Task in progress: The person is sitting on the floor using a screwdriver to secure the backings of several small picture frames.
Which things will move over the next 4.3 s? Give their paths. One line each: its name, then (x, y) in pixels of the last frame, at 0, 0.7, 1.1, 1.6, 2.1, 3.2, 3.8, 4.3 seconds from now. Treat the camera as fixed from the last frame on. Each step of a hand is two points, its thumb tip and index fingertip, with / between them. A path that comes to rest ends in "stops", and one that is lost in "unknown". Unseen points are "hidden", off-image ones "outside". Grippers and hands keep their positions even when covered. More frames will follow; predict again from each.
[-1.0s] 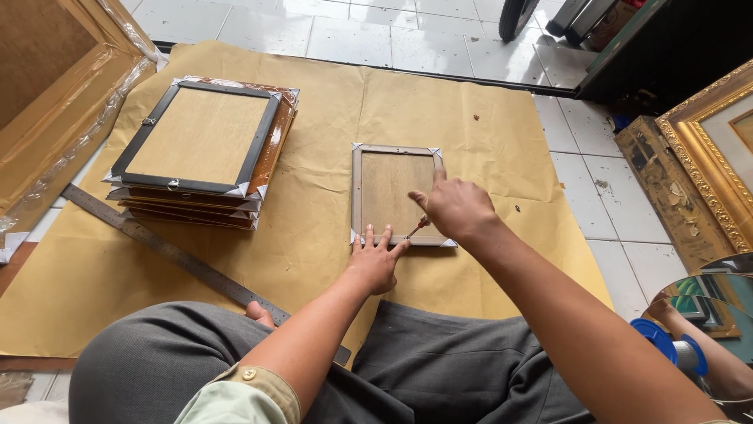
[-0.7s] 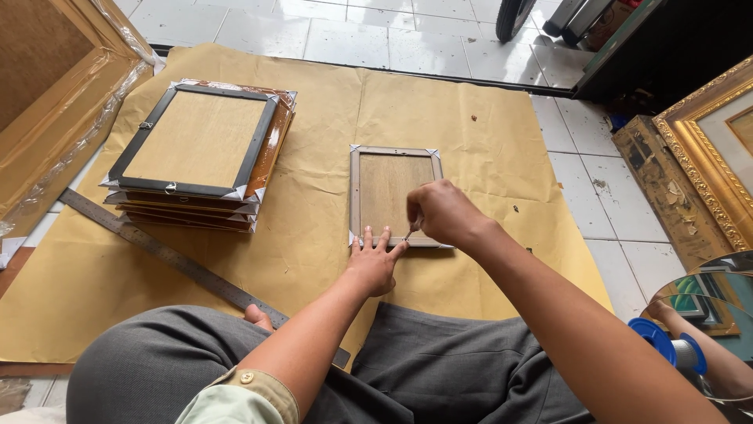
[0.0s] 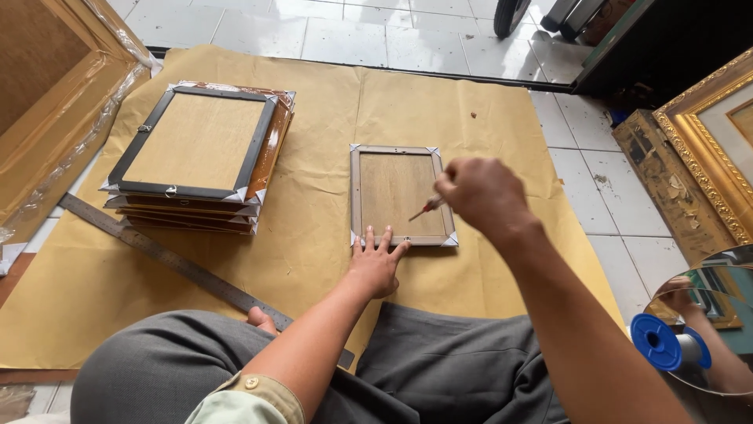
screwdriver with red and translucent handle: (433, 204) (478, 231) stops
left hand: (390, 278)/(405, 244) (391, 283)/(406, 243) (391, 282)/(404, 242) (395, 277)/(401, 236) (395, 277)/(401, 236) (396, 271)/(406, 229) stops
right hand: (443, 178)/(450, 185) (481, 256)/(488, 242) (423, 229)/(425, 230) (413, 228)/(416, 234) (414, 229)/(414, 231) (558, 155)/(554, 163) (531, 192)/(528, 197) (535, 199)/(533, 204)

